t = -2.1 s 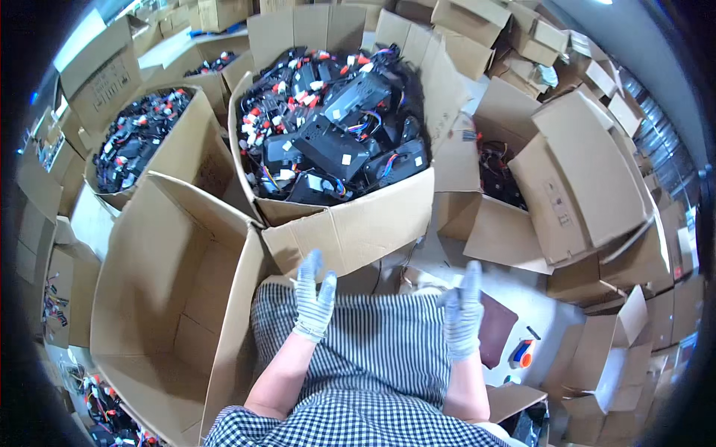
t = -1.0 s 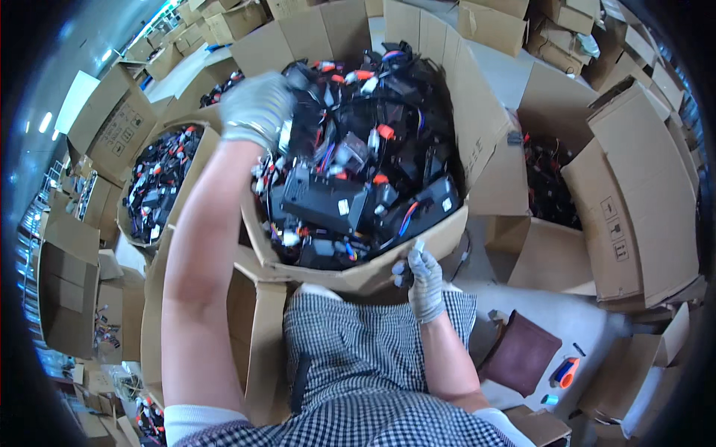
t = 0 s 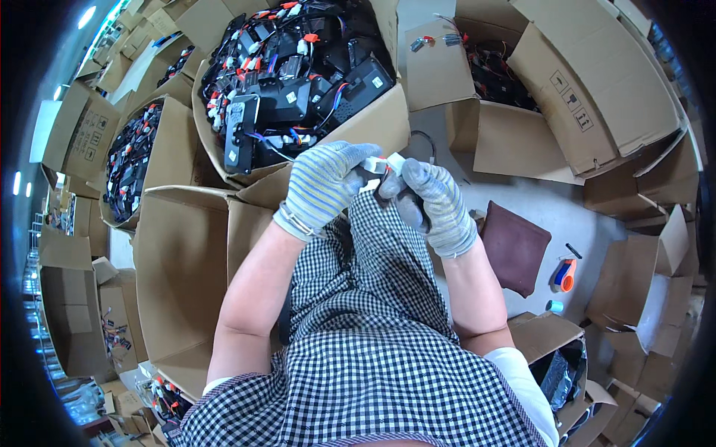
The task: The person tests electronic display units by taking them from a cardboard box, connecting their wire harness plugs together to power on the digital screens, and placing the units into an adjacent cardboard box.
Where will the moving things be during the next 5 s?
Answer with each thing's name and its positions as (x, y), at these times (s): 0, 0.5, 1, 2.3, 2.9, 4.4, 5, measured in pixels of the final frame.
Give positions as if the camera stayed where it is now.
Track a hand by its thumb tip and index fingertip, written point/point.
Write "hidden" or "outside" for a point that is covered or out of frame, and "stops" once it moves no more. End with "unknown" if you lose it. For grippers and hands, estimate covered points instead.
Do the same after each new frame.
test power cable with white plug: (396, 164) (353, 185) (334, 190) (315, 285) (351, 215) (317, 195) (318, 165)
black display unit with wire harness: (241, 132) (231, 140) (228, 140) (188, 273) hidden hidden hidden
left hand: (364, 170)/(375, 147) (343, 193)/(342, 168) (338, 201)/(330, 180) (202, 256)/(201, 248) (279, 41)/(276, 45) (305, 205)/(322, 206) (286, 163)/(291, 166)
right hand: (414, 163)/(390, 189) (373, 184)/(354, 211) (336, 187)/(328, 192) (322, 283)/(324, 293) (349, 216)/(360, 220) (333, 199)/(336, 196) (335, 158)/(335, 157)

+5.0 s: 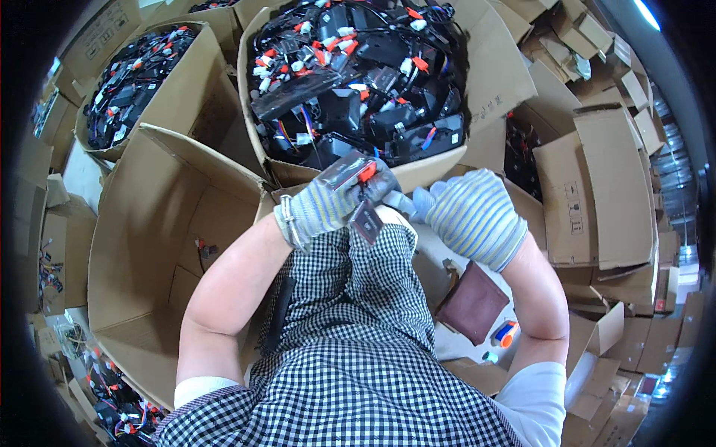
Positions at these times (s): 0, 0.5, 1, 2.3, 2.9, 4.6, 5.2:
test power cable with white plug: (412, 203) (396, 212) (390, 211) (395, 210) (393, 208) (371, 92) (398, 163)
black display unit with wire harness: (296, 95) (292, 94) (296, 94) (298, 90) (292, 95) (368, 129) (306, 157)
black display unit with wire harness: hidden hidden hidden hidden hidden (387, 98) (422, 116)
left hand: (389, 189)/(385, 191) (385, 182)/(381, 191) (384, 185)/(381, 192) (393, 181)/(391, 189) (393, 187)/(394, 193) (321, 127)/(337, 74) (351, 184)/(360, 169)
right hand: (435, 207)/(431, 204) (420, 215)/(424, 214) (410, 222)/(406, 216) (399, 215)/(408, 215) (393, 211)/(401, 213) (344, 119)/(353, 116) (400, 164)/(399, 143)

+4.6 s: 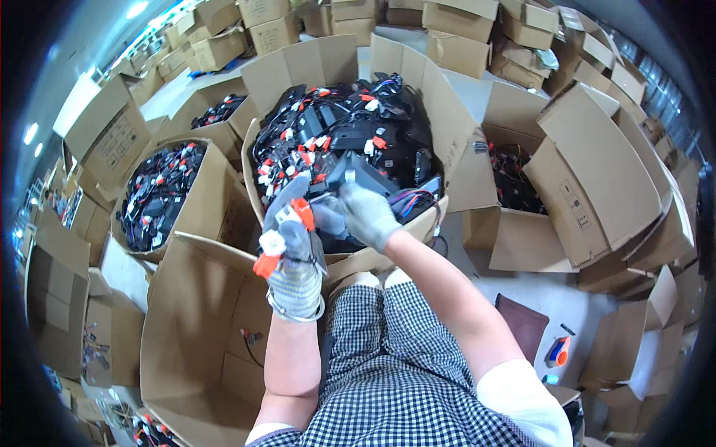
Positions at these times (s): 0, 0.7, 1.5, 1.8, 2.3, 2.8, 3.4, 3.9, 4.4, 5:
test power cable with white plug: (349, 178) (391, 228) (366, 271) (384, 290) (397, 303) (383, 188) (377, 172) (405, 169) (370, 271) (377, 280)
black display unit with wire harness: (324, 218) (304, 243) (292, 252) (295, 251) (307, 282) (306, 293) (303, 323) (307, 323) (305, 330) (304, 318)
black display unit with wire harness: (364, 179) (379, 190) (296, 207) (304, 196) (332, 218) (333, 219) (343, 270) (373, 259) (365, 282) (367, 279)
black display unit with wire harness: hidden hidden hidden hidden hidden hidden hidden (402, 203) (385, 180) (385, 188)
left hand: (284, 228)/(303, 183) (337, 255)/(349, 243) (352, 271)/(359, 262) (376, 298)/(381, 284) (392, 306)/(397, 289) (381, 317)/(387, 292) (338, 294)/(362, 276) (330, 265)/(346, 250) (349, 278)/(351, 266) (347, 286)/(344, 269)
right hand: (334, 206)/(342, 201) (393, 229)/(389, 211) (372, 272)/(379, 282) (392, 295)/(390, 300) (401, 302)/(393, 307) (391, 190)/(388, 183) (384, 185)/(383, 180) (406, 186)/(410, 186) (371, 278)/(370, 267) (376, 289)/(371, 279)

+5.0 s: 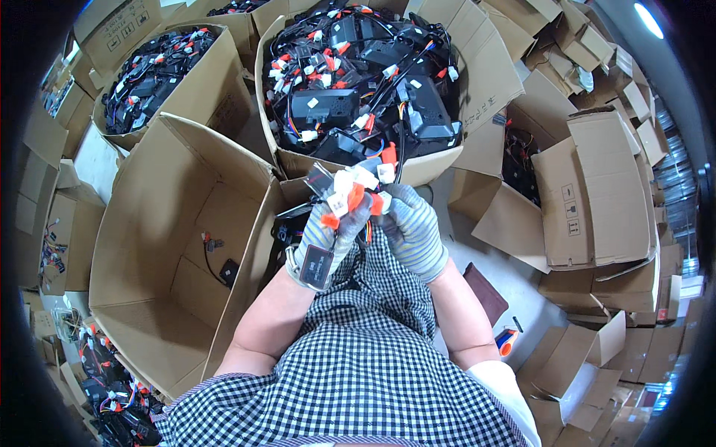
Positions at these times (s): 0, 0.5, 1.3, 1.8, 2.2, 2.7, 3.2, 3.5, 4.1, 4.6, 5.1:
test power cable with white plug: (384, 202) (415, 198) (376, 209) (422, 88) (407, 147) (377, 258) (373, 169) (366, 175) (360, 199) (368, 205) (322, 171)
black display unit with wire harness: (373, 198) (379, 195) (370, 180) (373, 191) (363, 197) (386, 193) (355, 202) (364, 200) (363, 181) (383, 183) (352, 195)
black display unit with wire harness: (425, 108) (418, 106) (416, 105) (410, 92) (365, 72) (309, 99) (309, 97) (302, 99) (299, 96) (302, 96) (294, 113)
black display unit with wire harness: hidden hidden hidden hidden hidden (415, 104) (414, 104) (407, 100) (401, 95) (429, 75) (352, 116)
left hand: (352, 200)/(351, 181) (320, 187)/(335, 174) (361, 218)/(365, 200) (368, 241)/(376, 229) (373, 250)/(382, 231) (324, 185)/(338, 183) (338, 185)/(333, 160) (325, 180)/(347, 165) (315, 185)/(341, 186) (323, 190)/(355, 183) (267, 181)/(298, 157)
right hand: (379, 212)/(378, 200) (430, 197)/(406, 220) (385, 208)/(383, 214) (416, 89)/(432, 96) (395, 83)/(380, 77) (394, 283)/(385, 265) (396, 188)/(374, 186) (377, 179)/(376, 179) (370, 187)/(373, 189) (437, 102)/(437, 97) (369, 170)/(355, 156)

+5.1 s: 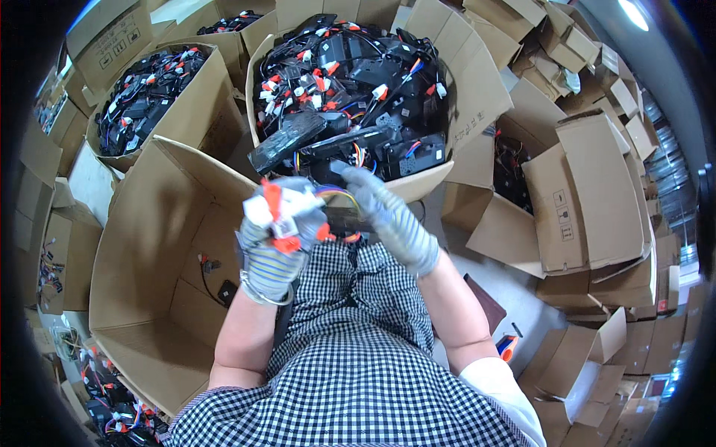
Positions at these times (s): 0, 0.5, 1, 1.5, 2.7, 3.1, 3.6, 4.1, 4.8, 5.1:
test power cable with white plug: (317, 198) (393, 157) (352, 146) (341, 176) (381, 215) (388, 218) (407, 225) (393, 226) (465, 335) (452, 308)
black display unit with wire harness: hidden (212, 365) (227, 302) hidden hidden hidden hidden hidden hidden hidden
black display unit with wire harness: (347, 220) (184, 310) (189, 281) hidden hidden hidden hidden hidden hidden hidden
black display unit with wire harness: (288, 141) (195, 257) hidden hidden hidden hidden hidden hidden hidden hidden
black display unit with wire harness: (345, 143) (182, 322) hidden hidden hidden hidden hidden hidden hidden hidden
black display unit with wire harness: hidden (342, 173) (342, 172) (318, 208) (338, 149) (340, 172) (342, 170) (338, 170) (341, 191) (331, 210)
right hand: (363, 194)/(348, 179) (439, 197)/(426, 184) (361, 152)/(359, 153) (377, 199)/(360, 180) (418, 216)/(395, 211) (397, 232)/(390, 224) (421, 233)/(415, 231) (404, 230)/(400, 228) (469, 341)/(459, 332) (459, 316)/(458, 324)

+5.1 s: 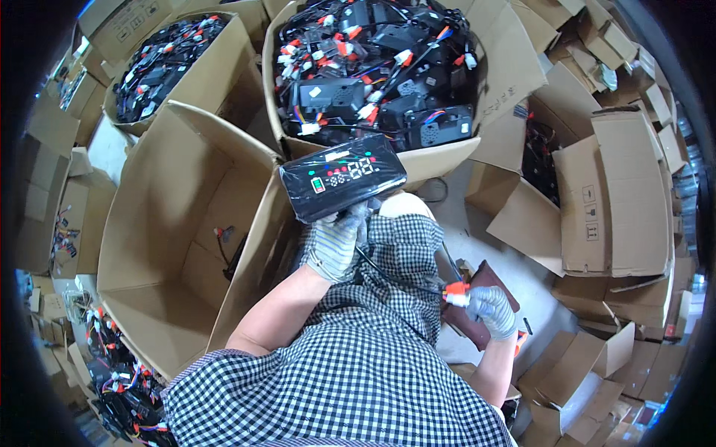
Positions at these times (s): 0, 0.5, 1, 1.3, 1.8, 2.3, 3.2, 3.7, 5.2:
test power cable with white plug: (464, 295) (369, 138) (354, 177) (362, 188) (434, 131) (432, 187) (519, 222) (376, 152) (363, 86)
black display unit with wire harness: (342, 177) (212, 259) (227, 251) hidden hidden hidden hidden hidden hidden
black display unit with wire harness: (441, 126) (441, 126) (425, 99) (454, 114) (470, 119) (460, 116) (420, 196) (371, 191) (282, 214)
black display unit with wire harness: hidden hidden hidden hidden hidden hidden (421, 116) (409, 113) (370, 121)
left hand: (367, 205)/(369, 199) (193, 242)/(195, 234) (309, 149)/(330, 143) (328, 122)/(339, 109) (384, 107)/(384, 81) (401, 191)/(423, 171) (364, 281)/(365, 245) (307, 223)/(318, 226) (258, 162)/(275, 146)
right hand: (471, 305)/(469, 314) (376, 140)/(374, 136) (361, 185)/(367, 182) (365, 201)/(373, 196) (447, 137)/(421, 149) (437, 193)/(416, 215) (516, 235)/(500, 233) (376, 151)/(377, 141) (371, 90)/(371, 83)

